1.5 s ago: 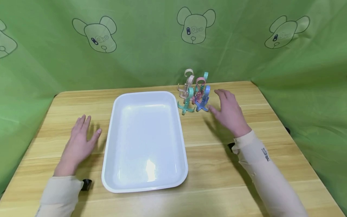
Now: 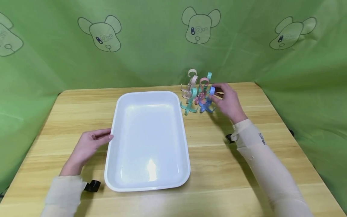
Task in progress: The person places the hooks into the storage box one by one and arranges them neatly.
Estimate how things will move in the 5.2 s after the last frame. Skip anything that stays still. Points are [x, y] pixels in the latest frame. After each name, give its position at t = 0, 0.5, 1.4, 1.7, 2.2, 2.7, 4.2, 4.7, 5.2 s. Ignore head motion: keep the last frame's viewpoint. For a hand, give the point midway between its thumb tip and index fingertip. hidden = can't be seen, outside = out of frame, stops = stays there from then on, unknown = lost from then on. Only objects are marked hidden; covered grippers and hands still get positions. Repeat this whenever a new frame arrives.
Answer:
blue plastic four-prong hook: [208, 103] [212, 104] [206, 104] [198, 103] [180, 101] [164, 101] [140, 110] stops
right hand: [219, 92] [222, 91] [214, 91] [207, 89] [189, 87] [170, 87] [144, 99] [143, 102] [144, 103]

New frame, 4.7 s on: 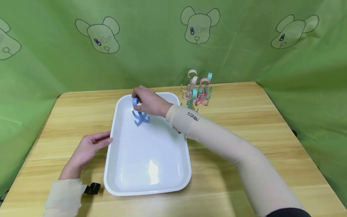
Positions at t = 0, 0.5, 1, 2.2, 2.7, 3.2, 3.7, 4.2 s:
right hand: [143, 104] [143, 104] [153, 98] [196, 85] [202, 89] [201, 93] [201, 93] [203, 90]

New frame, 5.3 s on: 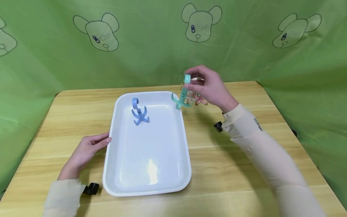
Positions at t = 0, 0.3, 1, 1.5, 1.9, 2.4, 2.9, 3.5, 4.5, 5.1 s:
mint green plastic four-prong hook: [183, 95] [178, 96] [166, 103] [165, 107] [165, 109] stops
right hand: [193, 80] [186, 81] [173, 90] [172, 95] [171, 97] [171, 99] [175, 97] [196, 85] [220, 71] [221, 73]

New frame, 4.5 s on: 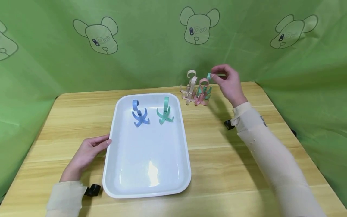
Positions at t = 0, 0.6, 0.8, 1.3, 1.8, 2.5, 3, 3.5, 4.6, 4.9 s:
mint green plastic four-prong hook: [206, 87] [206, 87] [206, 87] [206, 87] [209, 82] [217, 79] [224, 82] [227, 89] [211, 103] [205, 106]
right hand: [219, 73] [220, 74] [218, 75] [217, 76] [221, 73] [229, 68] [237, 70] [240, 76] [225, 91] [218, 93]

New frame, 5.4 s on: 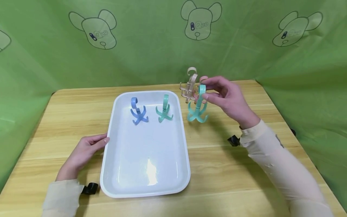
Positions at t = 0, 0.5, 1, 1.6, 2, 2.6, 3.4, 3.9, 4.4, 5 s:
mint green plastic four-prong hook: [199, 106] [183, 112] [171, 115] [155, 122] [148, 127] [140, 133] [136, 135] stops
right hand: [211, 91] [194, 98] [181, 102] [159, 110] [152, 115] [143, 123] [138, 126] [140, 122] [157, 110] [184, 95]

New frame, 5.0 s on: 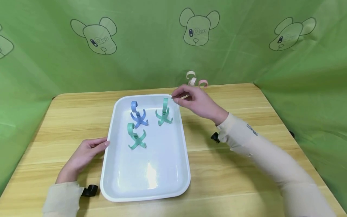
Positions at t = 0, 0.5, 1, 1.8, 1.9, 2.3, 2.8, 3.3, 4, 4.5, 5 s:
pink plastic four-prong hook: [203, 85] [203, 85] [203, 85] [203, 85] [203, 85] [202, 96] [203, 95] [208, 94] [212, 96] [212, 102] [208, 110]
right hand: [182, 99] [203, 91] [217, 83] [216, 81] [215, 81] [212, 83] [213, 83] [218, 80] [222, 80] [221, 85] [217, 90]

